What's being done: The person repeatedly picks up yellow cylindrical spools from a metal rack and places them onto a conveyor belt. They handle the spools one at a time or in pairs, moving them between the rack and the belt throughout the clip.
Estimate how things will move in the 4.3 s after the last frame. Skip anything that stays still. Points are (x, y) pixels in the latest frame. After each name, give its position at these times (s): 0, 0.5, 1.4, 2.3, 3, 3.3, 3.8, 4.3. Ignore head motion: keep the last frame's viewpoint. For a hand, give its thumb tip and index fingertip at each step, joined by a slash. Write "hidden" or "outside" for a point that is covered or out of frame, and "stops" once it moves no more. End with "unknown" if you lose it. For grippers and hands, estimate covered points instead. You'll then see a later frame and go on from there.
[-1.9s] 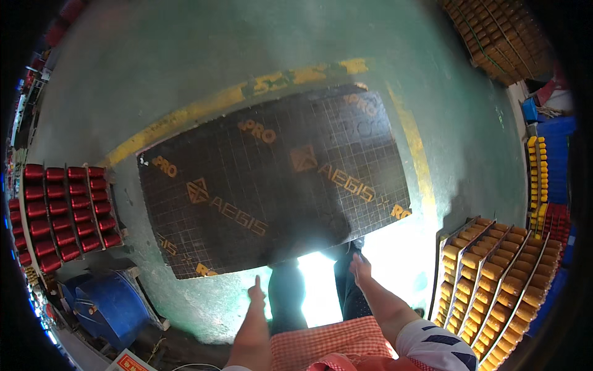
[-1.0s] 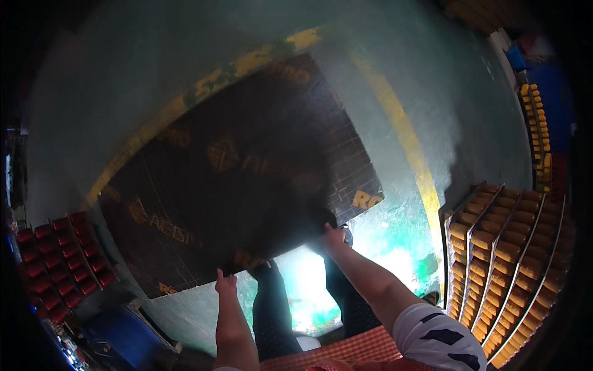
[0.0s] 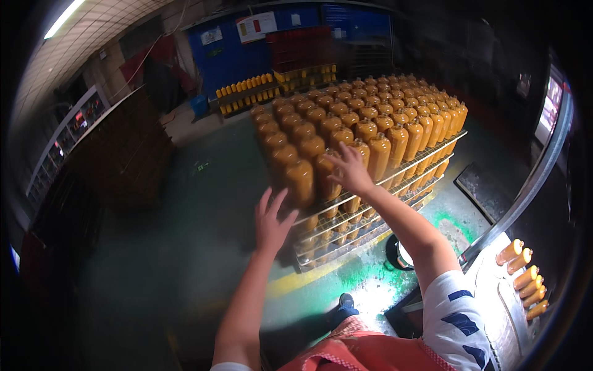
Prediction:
yellow bottle-shaped spool: (298, 183) (303, 168) (475, 328) (524, 307) (522, 332) hidden hidden hidden
yellow bottle-shaped spool: (327, 174) (345, 162) (466, 366) hidden hidden hidden hidden hidden
yellow bottle-shaped spool: hidden hidden hidden hidden (333, 155) (333, 155) (332, 173) (412, 275)
yellow bottle-shaped spool: hidden hidden hidden hidden (350, 150) (350, 150) (359, 161) (444, 305)
left hand: (296, 213)/(286, 192) (297, 176)/(299, 160) (477, 328)/(469, 339) (515, 309)/(519, 304) (420, 226)/(423, 217) (350, 152)/(349, 134) (349, 168)/(349, 154) (442, 251)/(442, 247)
right hand: (331, 178)/(326, 156) (334, 180)/(333, 160) (466, 366)/(465, 359) (518, 337)/(523, 336) (483, 297)/(488, 287) (399, 163)/(398, 142) (376, 156)/(375, 141) (482, 300)/(481, 295)

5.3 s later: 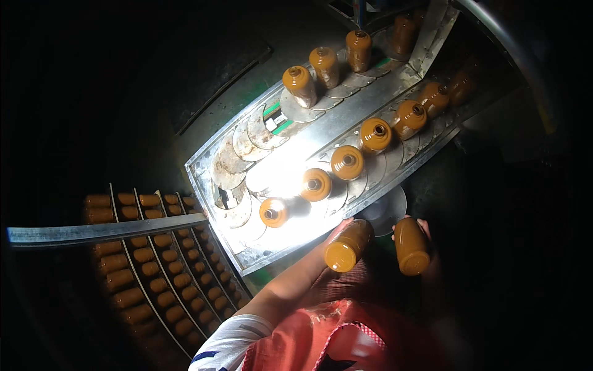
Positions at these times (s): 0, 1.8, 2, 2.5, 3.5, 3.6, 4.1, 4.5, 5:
yellow bottle-shaped spool: hidden (149, 318) (151, 319) (200, 318) (346, 242) (344, 242) (329, 181) (369, 170) hidden
yellow bottle-shaped spool: hidden (131, 299) (132, 292) (227, 302) (412, 242) (412, 241) (372, 153) (404, 155) hidden
left hand: (351, 218)/(365, 227) (153, 313)/(143, 313) (157, 317)/(148, 319) (193, 316)/(184, 303) (360, 232)/(366, 231) (357, 233)/(361, 232) (337, 186)/(337, 173) (286, 291)/(285, 283) (193, 367)/(188, 370)
right hand: (421, 219)/(406, 219) (142, 302)/(134, 304) (141, 295)/(132, 294) (236, 303)/(242, 283) (417, 223)/(405, 214) (419, 221)/(407, 212) (360, 153)/(359, 137) (373, 227)/(367, 220) (184, 343)/(175, 345)

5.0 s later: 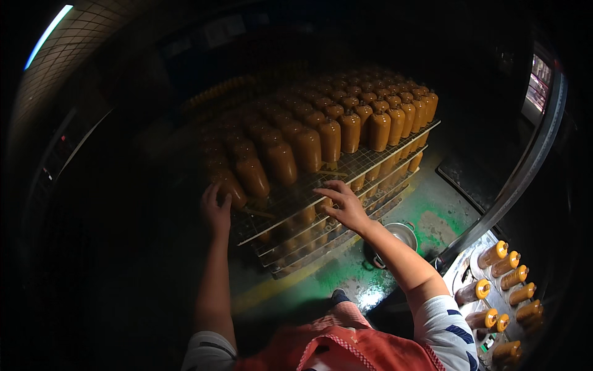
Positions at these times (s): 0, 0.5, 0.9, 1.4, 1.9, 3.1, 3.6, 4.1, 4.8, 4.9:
yellow bottle-shaped spool: (228, 187) (237, 195) (264, 221) (414, 320) (444, 340) (526, 273) (508, 269) (473, 281) stops
yellow bottle-shaped spool: (281, 162) (289, 164) (338, 202) (446, 349) outside outside hidden (509, 286) (499, 250) (499, 250)
yellow bottle-shaped spool: hidden hidden hidden hidden hidden hidden (476, 296) (486, 312) (503, 316) (506, 317)
left hand: (229, 197)/(220, 184) (244, 189)/(238, 175) (254, 218)/(249, 201) (437, 302)/(442, 294) (469, 339)/(464, 349) (544, 274)/(544, 274) (518, 279)/(522, 275) (486, 317)/(491, 318) (496, 320)/(501, 320) (499, 318)/(505, 316)
right hand: (324, 210)/(316, 192) (286, 171)/(278, 157) (349, 203)/(352, 184) (461, 355)/(463, 347) (440, 369)/(442, 364) outside unknown

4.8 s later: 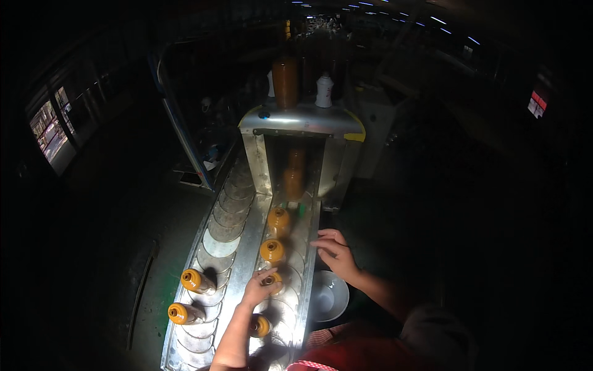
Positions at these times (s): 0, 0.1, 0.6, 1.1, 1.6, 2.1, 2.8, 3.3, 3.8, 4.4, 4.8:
yellow bottle-shaped spool: (271, 281) (272, 275) (303, 260) hidden hidden hidden hidden hidden hidden hidden hidden
yellow bottle-shaped spool: hidden hidden hidden hidden hidden hidden outside (335, 337) (317, 311) (193, 274) (191, 280)
yellow bottle-shaped spool: hidden hidden hidden hidden hidden hidden outside (382, 307) (379, 290) (280, 249) (275, 234)
left hand: (280, 287)/(274, 269) (275, 281)/(267, 264) (301, 353)/(300, 349) outside unknown
right hand: (320, 253)/(312, 244) (346, 257)/(340, 250) (355, 329)/(348, 326) outside unknown

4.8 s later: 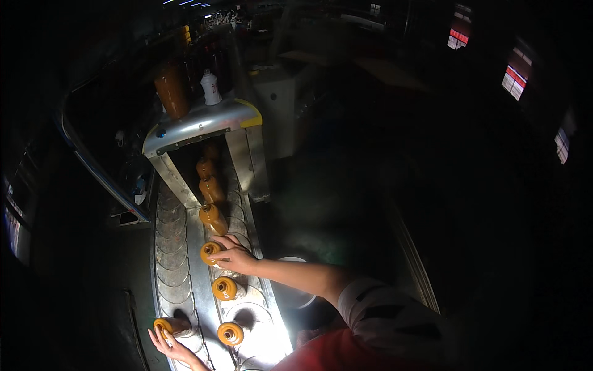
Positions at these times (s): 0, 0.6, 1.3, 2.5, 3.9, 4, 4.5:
yellow bottle-shaped spool: (170, 326) (206, 362) (206, 362) hidden hidden hidden hidden
yellow bottle-shaped spool: (213, 253) (233, 237) hidden hidden hidden hidden hidden
yellow bottle-shaped spool: hidden hidden hidden hidden (247, 301) (246, 313) (234, 341)
yellow bottle-shaped spool: hidden hidden hidden outside (308, 270) (309, 270) (238, 253)
left hand: (167, 336)/(157, 331) outside/(321, 368) unknown
right hand: (219, 269)/(208, 263) (348, 325)/(340, 325) outside outside (314, 256)/(305, 255) (319, 248)/(309, 249) (241, 250)/(231, 236)

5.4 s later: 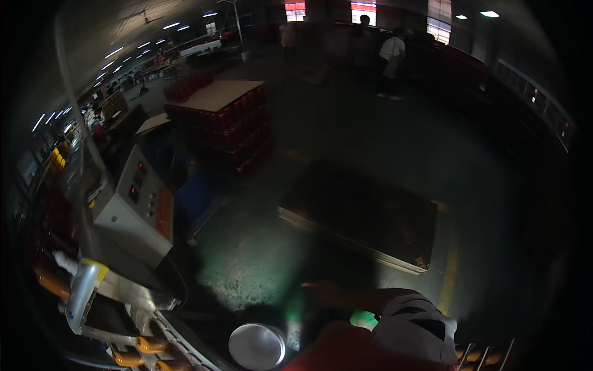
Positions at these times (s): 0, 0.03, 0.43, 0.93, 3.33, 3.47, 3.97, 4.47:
left hand: (189, 358)/(184, 356) (192, 354)/(187, 352) (215, 323)/(212, 324) (70, 332)/(72, 336) unknown
right hand: (306, 298)/(295, 291) (316, 292)/(306, 285) (325, 274)/(319, 268) (270, 282)/(264, 278) outside unknown

